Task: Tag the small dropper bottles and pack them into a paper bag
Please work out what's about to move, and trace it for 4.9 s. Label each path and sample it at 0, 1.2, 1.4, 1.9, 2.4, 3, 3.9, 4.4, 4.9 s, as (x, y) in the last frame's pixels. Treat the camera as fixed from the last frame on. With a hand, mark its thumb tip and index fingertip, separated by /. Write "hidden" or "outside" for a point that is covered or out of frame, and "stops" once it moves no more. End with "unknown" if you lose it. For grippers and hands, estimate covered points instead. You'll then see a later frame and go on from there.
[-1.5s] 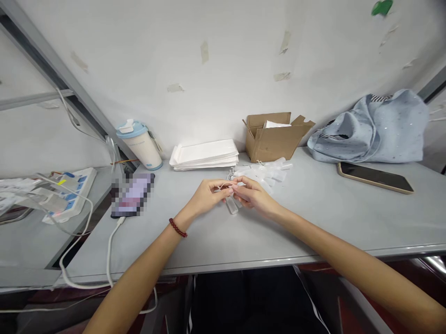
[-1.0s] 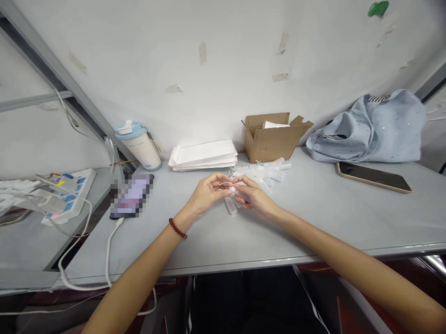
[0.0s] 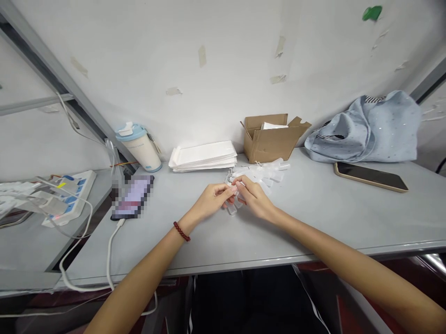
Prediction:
left hand: (239, 188)/(236, 201) (238, 194)/(239, 198) (238, 196)/(241, 195) (229, 180)/(230, 193) (231, 186)/(232, 190) (230, 183)/(230, 196) (227, 183)/(225, 192) stops
right hand: (236, 182)/(234, 189) (238, 185)/(232, 185) (238, 187)/(233, 189) (234, 185)/(233, 184) (237, 178)/(250, 190) (235, 180)/(241, 191) unknown

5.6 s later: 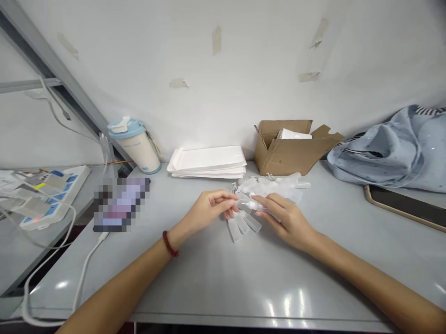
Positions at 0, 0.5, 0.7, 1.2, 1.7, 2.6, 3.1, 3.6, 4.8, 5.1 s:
small translucent dropper bottle with white cap: (254, 205) (258, 208) (259, 206) (259, 209) (258, 212) (258, 213) (256, 217) (257, 216) (240, 194) (220, 186)
left hand: (236, 201)/(239, 202) (235, 213)/(241, 215) (236, 213)/(245, 222) (238, 210)/(244, 222) (241, 212)/(245, 227) (242, 214)/(245, 231) (242, 217)/(244, 235) (244, 221)/(246, 230) (225, 195)/(226, 206) (208, 190)/(212, 196)
right hand: (262, 212)/(251, 198) (265, 216)/(255, 202) (265, 216)/(256, 202) (266, 216)/(256, 206) (268, 218)/(255, 209) (269, 218)/(253, 211) (269, 221)/(252, 214) (270, 220)/(252, 212) (260, 217)/(256, 199) (260, 218)/(253, 210)

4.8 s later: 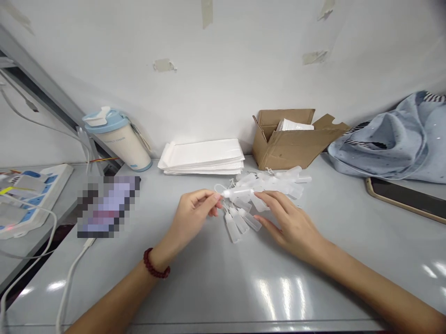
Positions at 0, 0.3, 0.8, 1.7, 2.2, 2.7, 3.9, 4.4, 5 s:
small translucent dropper bottle with white cap: (238, 194) (216, 184) stops
small translucent dropper bottle with white cap: hidden hidden (261, 205) (262, 217) (263, 220) (262, 222) (260, 222) (260, 222) (263, 233)
left hand: (221, 194)/(223, 205) (203, 187)/(207, 193) (220, 202)/(226, 200) (233, 211)/(240, 213) (238, 216)/(249, 221) (238, 217)/(250, 221) (238, 217)/(249, 222) (239, 218)/(248, 223) (243, 232)/(246, 247)
right hand: (259, 216)/(255, 197) (259, 217)/(251, 207) (267, 210)/(267, 211) (269, 225)/(264, 216) (273, 227)/(264, 216) (270, 229)/(262, 216) (267, 228)/(257, 218) (266, 229)/(256, 219) (266, 231)/(259, 233)

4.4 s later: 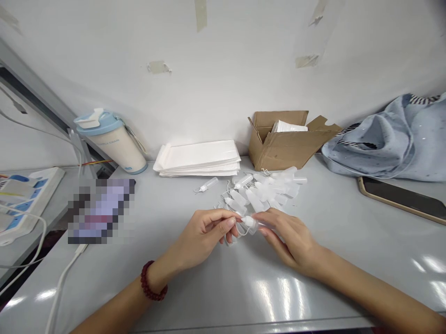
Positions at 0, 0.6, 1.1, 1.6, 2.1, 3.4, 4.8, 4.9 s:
small translucent dropper bottle with white cap: (256, 224) (259, 234) (258, 229) (259, 227) (257, 229) (256, 230) (216, 189) (215, 187)
left hand: (235, 220)/(244, 225) (239, 233)/(243, 249) (240, 229)/(247, 240) (239, 225)/(240, 233) (239, 228)/(236, 239) (242, 228)/(239, 244) (205, 195)/(200, 208) (204, 194)/(198, 206)
right hand: (262, 230)/(252, 220) (262, 232)/(256, 234) (261, 229)/(253, 227) (264, 228)/(256, 224) (260, 233)/(252, 229) (257, 232)/(252, 229) (236, 273)/(225, 241) (237, 271)/(229, 242)

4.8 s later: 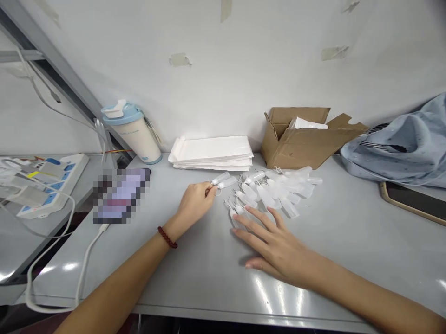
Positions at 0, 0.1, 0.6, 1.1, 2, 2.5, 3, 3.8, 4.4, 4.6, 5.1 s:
small translucent dropper bottle with white cap: hidden hidden (247, 218) (266, 215) (271, 218) (270, 220) (270, 220) (271, 228) (268, 226) (270, 221) (268, 231)
small translucent dropper bottle with white cap: (236, 220) (236, 220) (249, 235) (255, 225) (255, 225) (255, 225) (255, 225) (255, 225) (255, 225) (255, 225) hidden
left hand: (216, 188)/(210, 200) (215, 187)/(209, 199) (211, 186)/(200, 197) (240, 201)/(241, 217) (245, 206)/(243, 228) (247, 209)/(251, 226) (246, 208)/(250, 226) (251, 223)/(251, 241) (251, 221)/(252, 236) (248, 213)/(249, 230) (251, 225)/(245, 238)
right hand: (244, 265)/(234, 234) (245, 263)/(238, 236) (254, 236)/(248, 234) (269, 219)/(263, 211) (274, 225)/(264, 214) (273, 227)/(264, 217) (272, 227)/(266, 217) (275, 236)/(266, 228) (269, 232)/(262, 225) (268, 229)/(263, 220) (268, 235)/(259, 228)

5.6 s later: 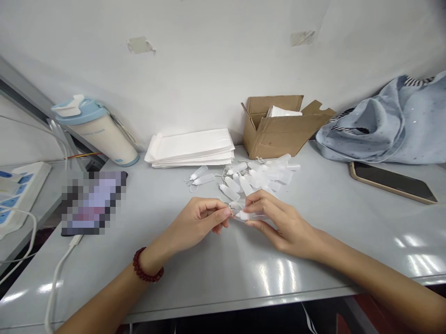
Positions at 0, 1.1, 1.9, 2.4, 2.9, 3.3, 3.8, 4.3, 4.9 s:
small translucent dropper bottle with white cap: (252, 216) (251, 214) (210, 181) (202, 182) stops
small translucent dropper bottle with white cap: hidden hidden (233, 216) (233, 219) (238, 209) (242, 204) (245, 200) (247, 204) (249, 205)
left hand: (232, 210)/(229, 226) (231, 207)/(234, 222) (200, 188)/(194, 200) (188, 191)/(180, 199) (210, 195)/(211, 204) (216, 193)/(221, 205) (226, 210)/(226, 212) (226, 206)/(228, 213) (227, 206)/(230, 216)
right hand: (253, 222)/(244, 215) (251, 220)/(246, 214) (239, 224)/(234, 218) (240, 225)/(234, 220) (247, 217)/(235, 206) (254, 206)/(244, 194) (257, 198)/(250, 198) (255, 195)/(249, 204) (257, 195)/(250, 205)

